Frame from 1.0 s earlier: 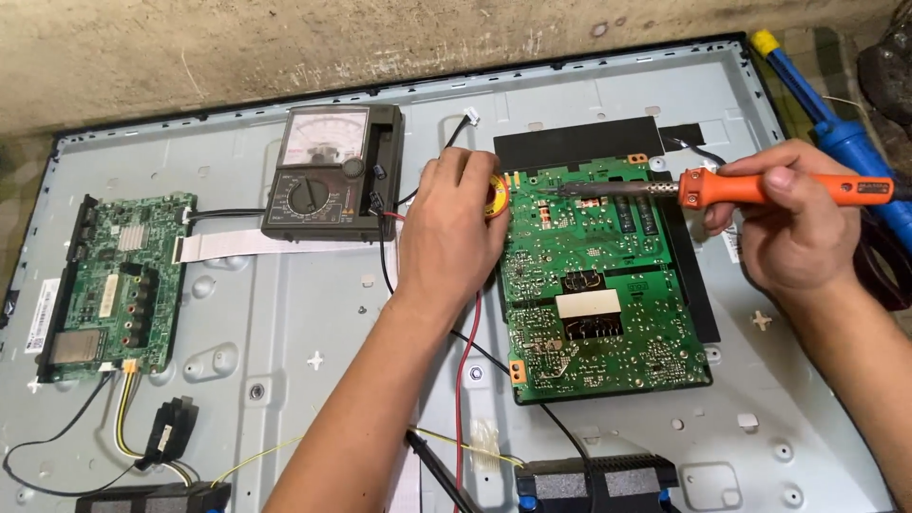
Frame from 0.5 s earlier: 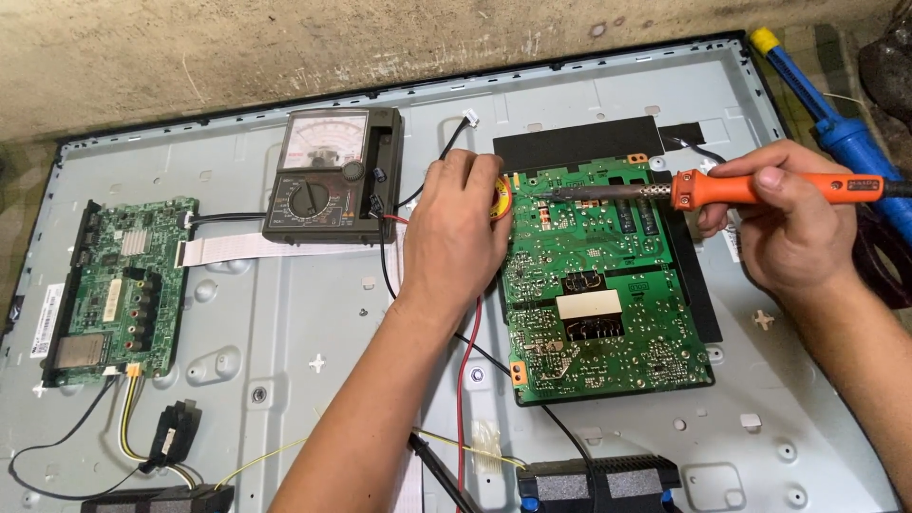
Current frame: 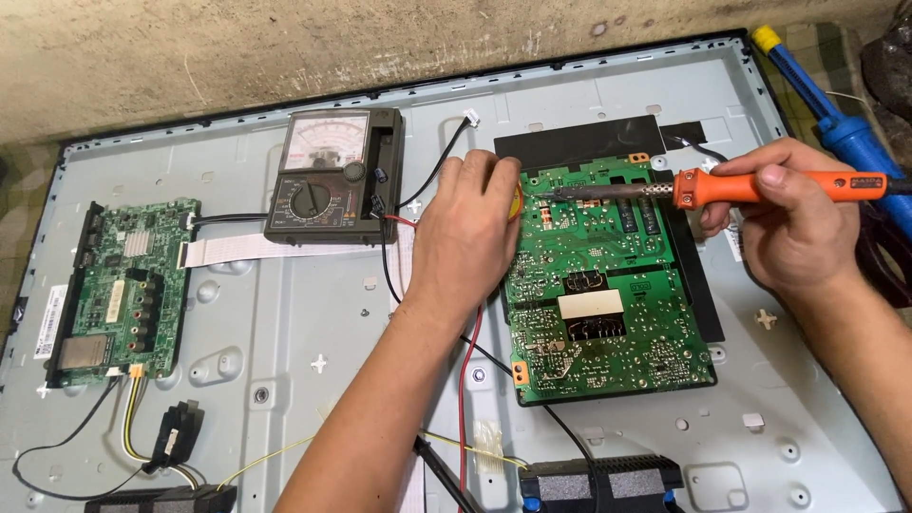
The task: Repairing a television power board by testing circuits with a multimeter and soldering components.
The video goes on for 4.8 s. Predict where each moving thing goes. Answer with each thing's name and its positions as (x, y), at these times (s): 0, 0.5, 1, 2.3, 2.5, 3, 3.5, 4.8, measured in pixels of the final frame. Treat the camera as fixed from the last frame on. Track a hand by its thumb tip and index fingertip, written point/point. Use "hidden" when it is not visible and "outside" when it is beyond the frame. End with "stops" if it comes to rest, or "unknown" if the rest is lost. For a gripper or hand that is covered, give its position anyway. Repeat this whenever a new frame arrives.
orange soldering iron: (720, 188) (720, 188) (722, 189) (679, 201) stops
yellow solder wire spool: (507, 202) (513, 202) (497, 195) (470, 194) (472, 197) (476, 198) stops
left hand: (508, 210)/(509, 170) (503, 201)/(515, 167) (492, 207)/(497, 158) (473, 206)/(467, 165) (473, 207)/(472, 168) (478, 209)/(474, 172) stops
right hand: (760, 177)/(724, 173) (760, 175)/(726, 172) (760, 175)/(725, 172) (715, 204)/(684, 182) stops

